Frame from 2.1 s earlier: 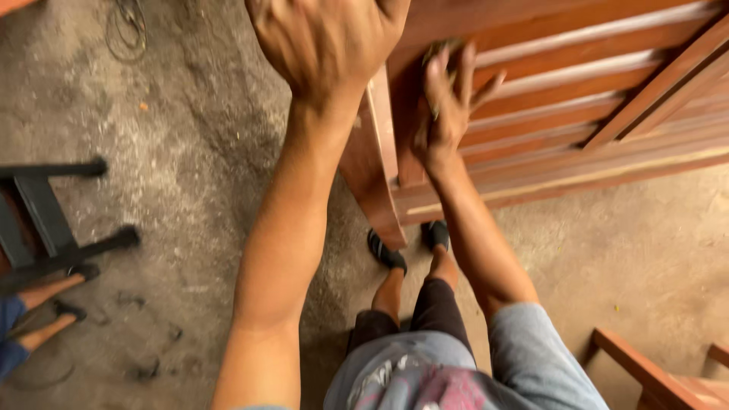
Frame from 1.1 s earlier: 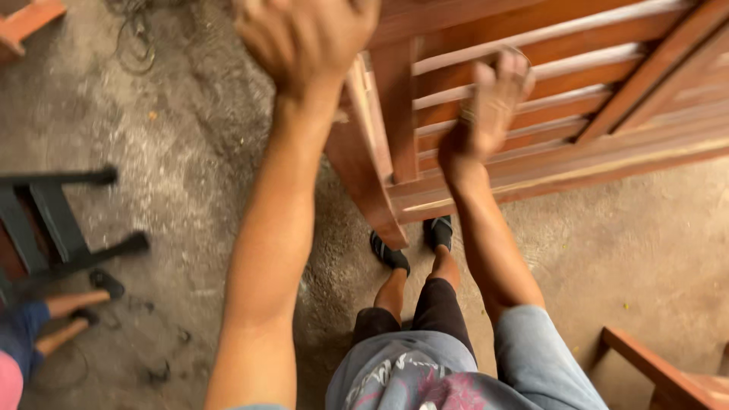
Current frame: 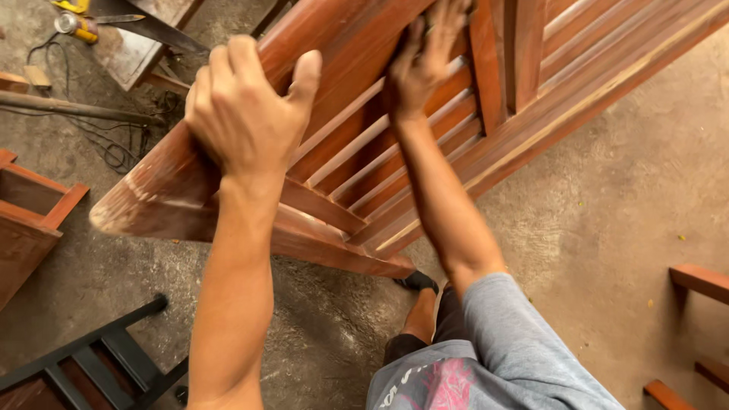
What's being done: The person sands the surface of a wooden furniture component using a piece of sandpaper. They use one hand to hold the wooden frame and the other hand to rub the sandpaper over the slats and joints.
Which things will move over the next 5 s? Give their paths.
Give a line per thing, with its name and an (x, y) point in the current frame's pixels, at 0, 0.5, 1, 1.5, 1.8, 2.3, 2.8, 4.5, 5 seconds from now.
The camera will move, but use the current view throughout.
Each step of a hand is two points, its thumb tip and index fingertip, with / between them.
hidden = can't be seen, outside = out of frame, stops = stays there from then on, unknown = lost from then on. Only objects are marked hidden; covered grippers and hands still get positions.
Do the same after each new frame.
folded piece of sandpaper: (433, 25) (384, 94) (424, 80) (474, 122) (447, 90) (464, 122) (506, 98) (415, 182) (405, 174)
slatted wooden headboard: (439, 97) (425, 91) (424, 98) (432, 89) (439, 95) (427, 86) (443, 85) (410, 120) (409, 116)
left hand: (301, 61)/(256, 72) (307, 63)/(234, 80) (293, 77)/(221, 90) (278, 86)/(218, 98) (267, 78)/(214, 85) (288, 24)/(247, 47) (486, 73)/(469, 35) (460, 74)/(435, 85) (483, 81)/(455, 91)
right hand: (422, 28)/outside (383, 121)/(384, 99) (414, 88)/(434, 59) (452, 119)/(474, 98) (442, 96)/(451, 70) (449, 132)/(464, 113) (489, 104)/(509, 87) (418, 175)/(423, 158) (410, 172)/(405, 163)

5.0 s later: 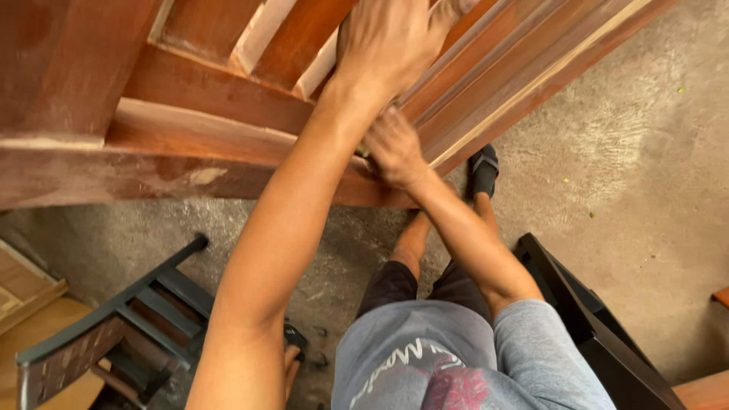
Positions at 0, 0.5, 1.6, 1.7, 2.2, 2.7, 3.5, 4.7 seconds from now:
folded piece of sandpaper: (374, 132) hidden outside outside outside (427, 7) (394, 37) (210, 105)
slatted wooden headboard: (353, 63) (372, 63) outside outside outside (449, 11) (430, 7) (379, 12)
left hand: (464, 0)/(427, 16) (453, 39)/outside (391, 71)/(372, 12) (356, 79)/(324, 17) (331, 34)/outside (371, 39)/outside (330, 52)/outside (159, 112)/(154, 73)
right hand: (381, 129)/(374, 117) (476, 20)/outside outside outside outside (379, 57)/(378, 34) (383, 79)/(372, 42) (209, 107)/(175, 89)

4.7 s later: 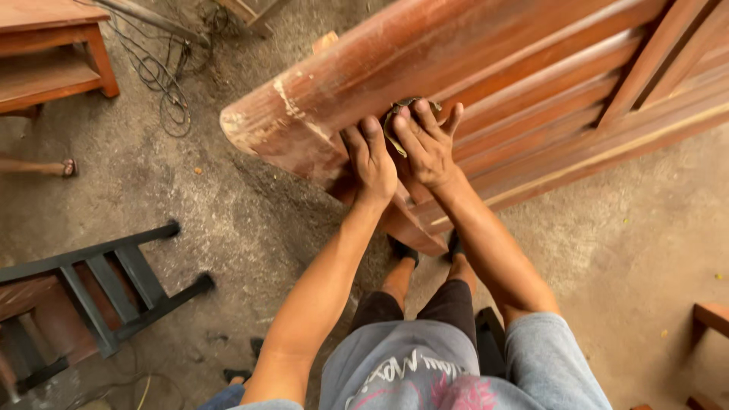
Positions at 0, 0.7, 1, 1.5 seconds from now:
folded piece of sandpaper: (403, 120) (393, 117) (548, 23) (518, 50)
slatted wooden headboard: (547, 91) (533, 91) (561, 88) (548, 66)
left hand: (366, 117)/(349, 91) (360, 122)/(348, 99) (366, 124)/(349, 108) (364, 122)/(348, 114)
right hand: (389, 121)/(398, 105) (384, 117)/(391, 102) (493, 47)/(513, 8) (497, 68)/(516, 38)

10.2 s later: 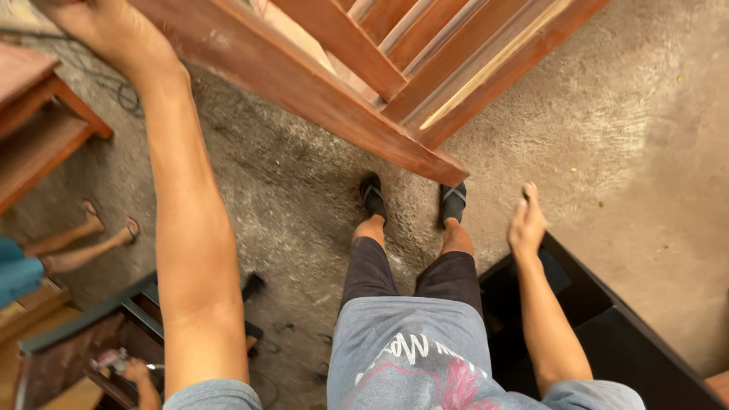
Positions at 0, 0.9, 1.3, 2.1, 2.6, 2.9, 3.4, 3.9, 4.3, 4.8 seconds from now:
folded piece of sandpaper: (526, 200) (468, 101) (444, 76) (465, 86) (491, 86) (463, 77) (465, 75) (491, 79) (473, 97) (494, 93)
slatted wooden headboard: (404, 57) (406, 18) (395, 9) outside outside outside outside outside (394, 26) (384, 50)
left hand: outside (324, 54)/(249, 30) (318, 53)/(254, 34) (370, 23)/(312, 9) (390, 6)/outside outside (355, 20)/outside (352, 43)/(279, 31) (285, 68)/(267, 44) (282, 90)/(272, 64)
right hand: (523, 203)/(528, 188) (472, 101)/(478, 78) (447, 98)/(450, 73) (456, 97)/(464, 72) (495, 86)/(486, 83) (447, 97)/(457, 74) (460, 83)/(468, 63) (492, 77)/(480, 72) (476, 94)/(471, 87) (501, 92)/(487, 89)

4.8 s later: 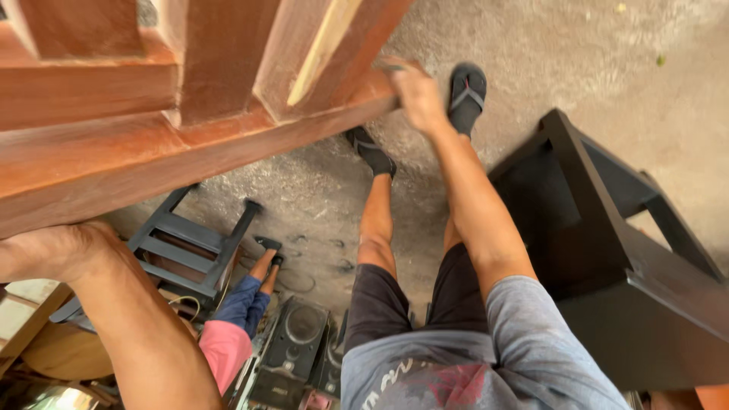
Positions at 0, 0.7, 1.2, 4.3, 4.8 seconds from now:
folded piece of sandpaper: (394, 71) (358, 177) (302, 67) (235, 98) outside
slatted wooden headboard: (182, 74) (186, 97) (141, 91) hidden hidden
left hand: outside (12, 205)/outside (13, 219)/(4, 191) unknown
right hand: (400, 72)/(388, 63) (373, 157)/(365, 136) (292, 96)/(292, 63) (261, 113)/(229, 111) outside

